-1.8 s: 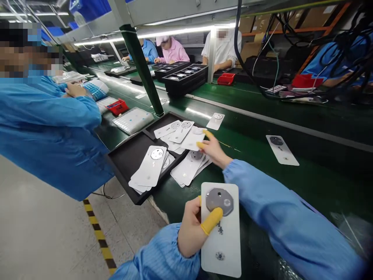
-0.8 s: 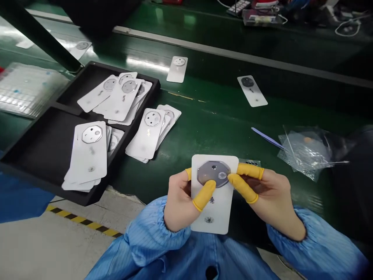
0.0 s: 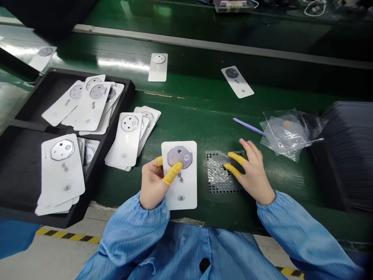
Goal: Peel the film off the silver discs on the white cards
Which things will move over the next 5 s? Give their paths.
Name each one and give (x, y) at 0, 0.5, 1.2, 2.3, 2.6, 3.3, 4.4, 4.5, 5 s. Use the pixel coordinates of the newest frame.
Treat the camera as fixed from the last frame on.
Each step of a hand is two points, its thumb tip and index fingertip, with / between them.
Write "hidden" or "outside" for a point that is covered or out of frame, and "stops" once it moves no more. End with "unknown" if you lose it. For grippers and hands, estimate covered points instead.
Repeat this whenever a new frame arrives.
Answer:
white card with silver disc: (180, 175) (208, 186) (212, 191) (214, 185) (213, 184) (208, 175) (213, 199) (212, 197) (212, 200)
clear sheet with black dots: (224, 172) (230, 172) (212, 167) (213, 154) stops
left hand: (183, 165)/(179, 158) (221, 180)/(218, 167) (215, 177)/(222, 167) (213, 196)/(215, 186) (208, 198)/(213, 191) (208, 197)/(216, 189) (209, 188)/(216, 189) (209, 188)/(214, 189) (217, 190)/(216, 194)
right hand: (228, 165)/(229, 155) (229, 160)/(225, 157) (223, 177)/(217, 169) (231, 194)/(219, 180) (223, 201)/(214, 187) (210, 206)/(208, 175) (227, 184)/(232, 172) (226, 185)/(233, 172) (225, 190)/(231, 176)

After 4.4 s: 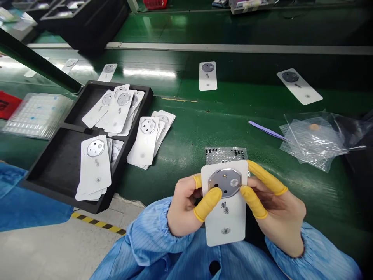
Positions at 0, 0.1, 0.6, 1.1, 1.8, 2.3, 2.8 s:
white card with silver disc: (225, 203) (224, 201) (224, 204) (223, 198) (229, 218) (252, 229) (250, 228)
left hand: (221, 191)/(229, 193) (221, 191)/(227, 193) (229, 194)/(229, 198) (221, 183)/(228, 178) (213, 185)/(225, 190) (231, 200)/(254, 210) (236, 199)/(254, 209)
right hand: (240, 189)/(246, 177) (240, 190)/(247, 177) (238, 196)/(245, 182) (238, 190)/(245, 177) (242, 192)/(251, 170) unknown

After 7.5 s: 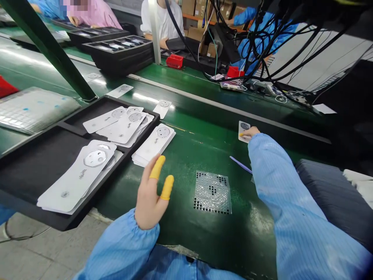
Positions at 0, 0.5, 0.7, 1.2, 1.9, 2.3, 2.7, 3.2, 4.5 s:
white card with silver disc: (245, 131) (244, 131) (244, 130) (211, 136) (202, 187) (209, 202) (207, 200) (200, 177) (211, 164)
clear sheet with black dots: (212, 193) (212, 193) (212, 193) (212, 193) (222, 200) (217, 207) (218, 206) (214, 206) (224, 207)
left hand: (167, 179)/(164, 157) (180, 183)/(183, 166) (181, 185)/(183, 165) (193, 178)/(179, 156) (201, 188)/(199, 183) (207, 202)/(211, 195) (204, 204)/(210, 199) (188, 188)/(181, 166) (183, 185)/(178, 162)

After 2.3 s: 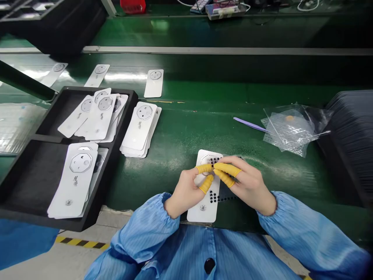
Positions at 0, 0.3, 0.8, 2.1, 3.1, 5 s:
white card with silver disc: (205, 187) (204, 185) (183, 169) (176, 162) (208, 185) (219, 173)
clear sheet with black dots: (224, 180) (225, 177) (220, 179) (231, 179) (222, 181) (219, 173)
left hand: (212, 178)/(215, 169) (209, 179)/(215, 172) (185, 169)/(172, 147) (175, 169)/(160, 146) (211, 177)/(214, 171) (214, 191)/(217, 168)
right hand: (222, 174)/(216, 167) (219, 175)/(214, 167) (218, 170)/(216, 167) (232, 174)/(230, 155) (220, 175)/(213, 174) unknown

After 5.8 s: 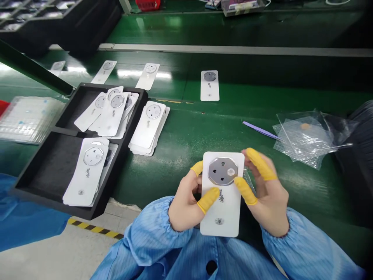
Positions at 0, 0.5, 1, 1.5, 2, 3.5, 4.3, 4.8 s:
white card with silver disc: (222, 194) (149, 137) (142, 131) stops
white card with silver disc: (210, 86) (210, 86) (210, 86) (210, 86) (210, 86) (247, 76) (241, 184) (241, 186)
clear sheet with black dots: (248, 180) (223, 188) (230, 187) (230, 184) (235, 190) (257, 172) stops
left hand: (223, 188)/(218, 162) (153, 122)/(148, 121) (181, 153)/(164, 124) (221, 181)/(217, 178) (226, 190)/(224, 179) (246, 81)/(237, 75) (236, 206)/(228, 175) (235, 208)/(241, 183)
right hand: (237, 178)/(246, 154) (223, 180)/(221, 165) (232, 175)/(229, 172) (234, 176)/(231, 167) (229, 184)/(222, 178) (233, 183)/(229, 183) (245, 186)/(241, 183) (249, 190)/(242, 184)

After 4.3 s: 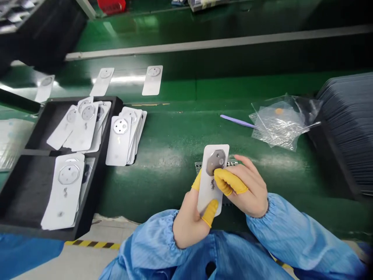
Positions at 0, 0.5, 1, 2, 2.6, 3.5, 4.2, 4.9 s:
white card with silver disc: (212, 180) (210, 182) (202, 177) (209, 184) (199, 189) (200, 187) (200, 182) (187, 182)
left hand: (216, 201)/(207, 172) (216, 203)/(217, 177) (214, 206)/(213, 175) (220, 211)/(206, 173) (213, 187)/(210, 181) (210, 179)/(210, 178) (209, 178)/(207, 174) (196, 169)/(194, 172)
right hand: (222, 180)/(216, 178) (225, 183)/(217, 179) (216, 190)/(206, 176) (231, 176)/(233, 158) (221, 184)/(224, 171) (220, 184)/(219, 171) (219, 183)/(219, 169) (214, 180)/(211, 163)

